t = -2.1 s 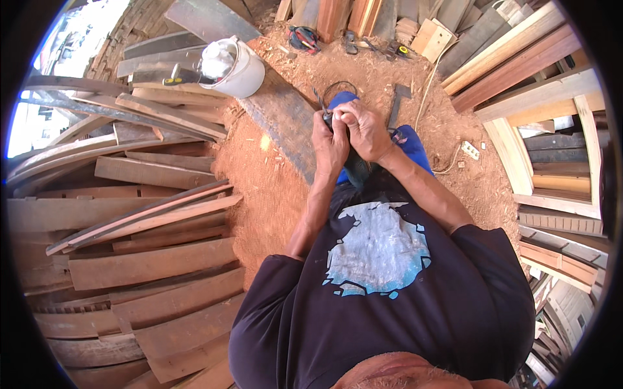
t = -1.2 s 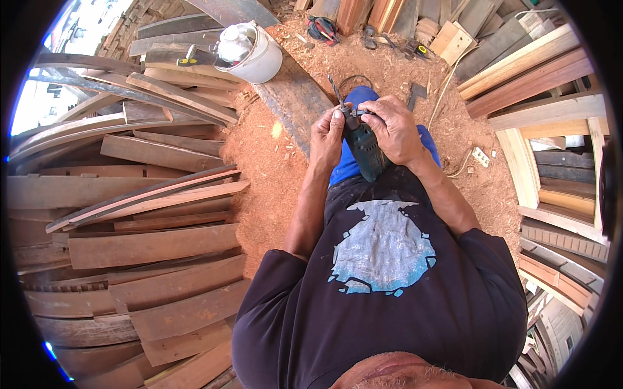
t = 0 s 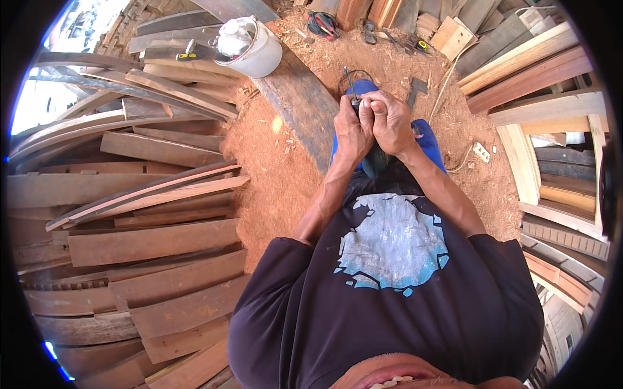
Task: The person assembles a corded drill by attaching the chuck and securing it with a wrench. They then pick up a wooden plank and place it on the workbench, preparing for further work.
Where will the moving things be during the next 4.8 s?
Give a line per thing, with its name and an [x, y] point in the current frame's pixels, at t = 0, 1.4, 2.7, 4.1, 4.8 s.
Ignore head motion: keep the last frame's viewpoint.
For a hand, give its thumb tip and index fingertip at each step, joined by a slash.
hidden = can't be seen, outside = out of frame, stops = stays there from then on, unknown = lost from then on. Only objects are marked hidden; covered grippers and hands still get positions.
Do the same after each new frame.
teal corded drill: [374, 156] [371, 139] [372, 143] [381, 155] [374, 144]
small metal chuck key: hidden [371, 93] [371, 112] hidden [376, 108]
left hand: [367, 99]/[360, 101] [358, 109]/[359, 96] [354, 109]/[350, 109] [376, 108]/[367, 108] [349, 104]/[360, 104]
right hand: [372, 98]/[366, 101] [374, 99]/[370, 88] [377, 116]/[373, 104] [380, 93]/[365, 103] [377, 114]/[375, 106]

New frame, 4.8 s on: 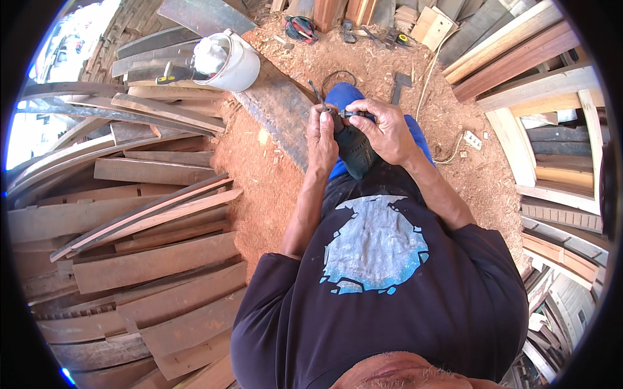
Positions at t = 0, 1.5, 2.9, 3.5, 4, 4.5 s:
small metal chuck key: [352, 114] hidden [360, 103] [362, 107] [354, 116] [355, 120]
left hand: [325, 113]/[336, 110] [349, 107]/[341, 107] [354, 119]/[352, 105] [335, 118]/[342, 103] [341, 119]/[337, 107] [342, 121]/[337, 114]
right hand: [354, 119]/[351, 112] [357, 109]/[353, 97] [365, 96]/[356, 100] [366, 110]/[364, 103] [357, 123]/[357, 112] [360, 124]/[357, 114]

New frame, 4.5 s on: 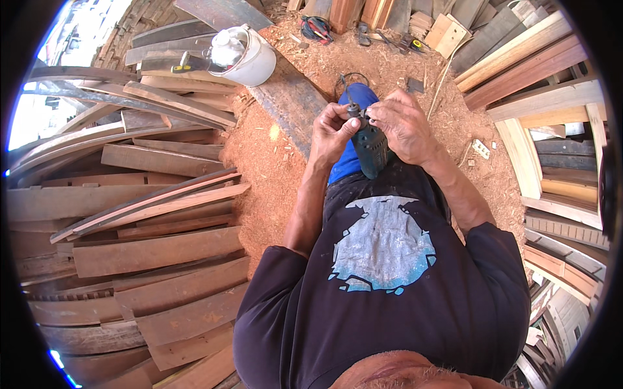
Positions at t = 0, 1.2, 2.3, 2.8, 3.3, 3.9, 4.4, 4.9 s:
teal corded drill: [370, 146] [372, 158] [362, 146] [359, 142] [378, 109] [366, 55] [374, 50] [402, 27]
small metal chuck key: [370, 119] hidden [416, 104] hidden hidden hidden [499, 14] outside
left hand: [357, 120]/[352, 112] [365, 104]/[360, 108] [348, 118]/[345, 116] [339, 110]/[341, 112] [371, 81]/[371, 86] [358, 33]/[363, 41] [359, 31]/[368, 39] [389, 14]/[394, 21]
right hand: [375, 123]/[373, 113] [371, 110]/[366, 109] [418, 105]/[412, 102] [416, 148]/[418, 151] [448, 138]/[445, 141] [483, 88]/[482, 92] [503, 13]/[503, 16] outside

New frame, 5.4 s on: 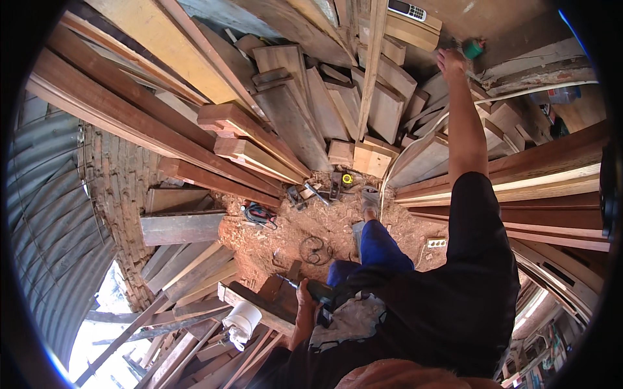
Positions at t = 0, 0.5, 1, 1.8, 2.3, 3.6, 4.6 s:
teal corded drill: [318, 291] [322, 288] [316, 289] [302, 316] [361, 342] [340, 369] [287, 363]
left hand: [305, 278]/[310, 280] [309, 275]/[316, 277] [308, 267]/[311, 269] [288, 294]/[295, 294] [351, 298]/[355, 302] [321, 326]/[324, 325] [341, 336]/[344, 329]
right hand: [443, 49]/[446, 46] [431, 59]/[438, 52] [398, 234]/[400, 234] [384, 293]/[394, 284] [373, 332]/[376, 320] [363, 340]/[359, 336] [306, 344]/[295, 340]

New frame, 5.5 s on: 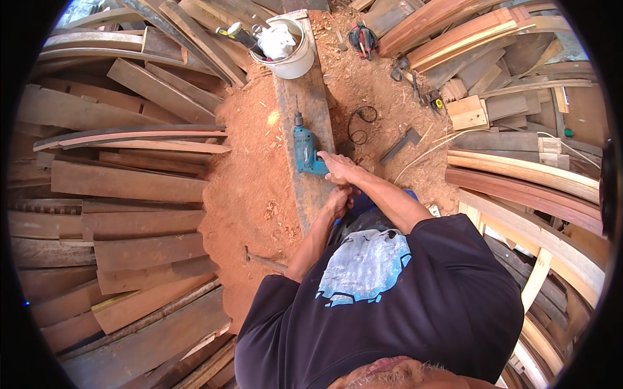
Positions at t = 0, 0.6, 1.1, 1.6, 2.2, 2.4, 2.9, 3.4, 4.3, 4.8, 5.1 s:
teal corded drill: [305, 149] [310, 149] [310, 149] [307, 145] [295, 145] [292, 147] [288, 137] [300, 122] [295, 126] stops
left hand: [351, 187]/[353, 184] [349, 191]/[354, 189] [331, 188]/[333, 189] [314, 158]/[316, 165] [295, 166]/[295, 169] [293, 171]/[292, 173] [295, 158]/[286, 158] [305, 140]/[289, 134] [358, 147]/[356, 156] [401, 89]/[397, 72] [478, 16]/outside
right hand: [330, 175]/[321, 152] [378, 154]/[386, 147] [353, 169]/[354, 175] [435, 148]/[430, 154] [459, 185]/[453, 186] [464, 186]/[458, 187] [436, 175]/[431, 178] [426, 148]/[422, 147] [494, 165]/[491, 158] [503, 164]/[501, 157] [480, 163]/[476, 161]

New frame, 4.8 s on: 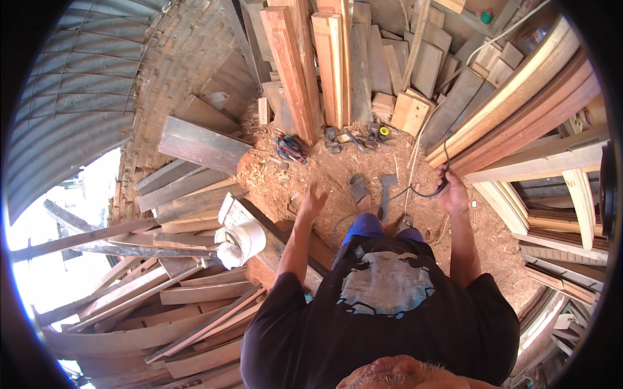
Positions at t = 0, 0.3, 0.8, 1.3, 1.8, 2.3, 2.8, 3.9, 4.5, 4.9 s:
reddish grooved wooden plank: [290, 74] [290, 74] [292, 73] [293, 84] [333, 119] [348, 161] [331, 201] [369, 221] [375, 217] [376, 212]
left hand: [326, 194]/[315, 182] [302, 76]/[275, 61] [290, 22]/[279, 6] [290, 40]/[281, 28] [342, 119]/[346, 109] [324, 158]/[351, 157] [327, 201]/[342, 205] [366, 256]/[383, 250] [406, 319]/[404, 317] [387, 345]/[392, 342]
right hand: [448, 170]/[442, 165] [431, 188]/[426, 190] [416, 220]/[414, 216] [403, 155]/[400, 165] [344, 88]/[340, 98] [367, 157]/[355, 159] [407, 206]/[403, 208] [396, 267]/[390, 266] [397, 262]/[393, 260] [408, 258]/[407, 257]

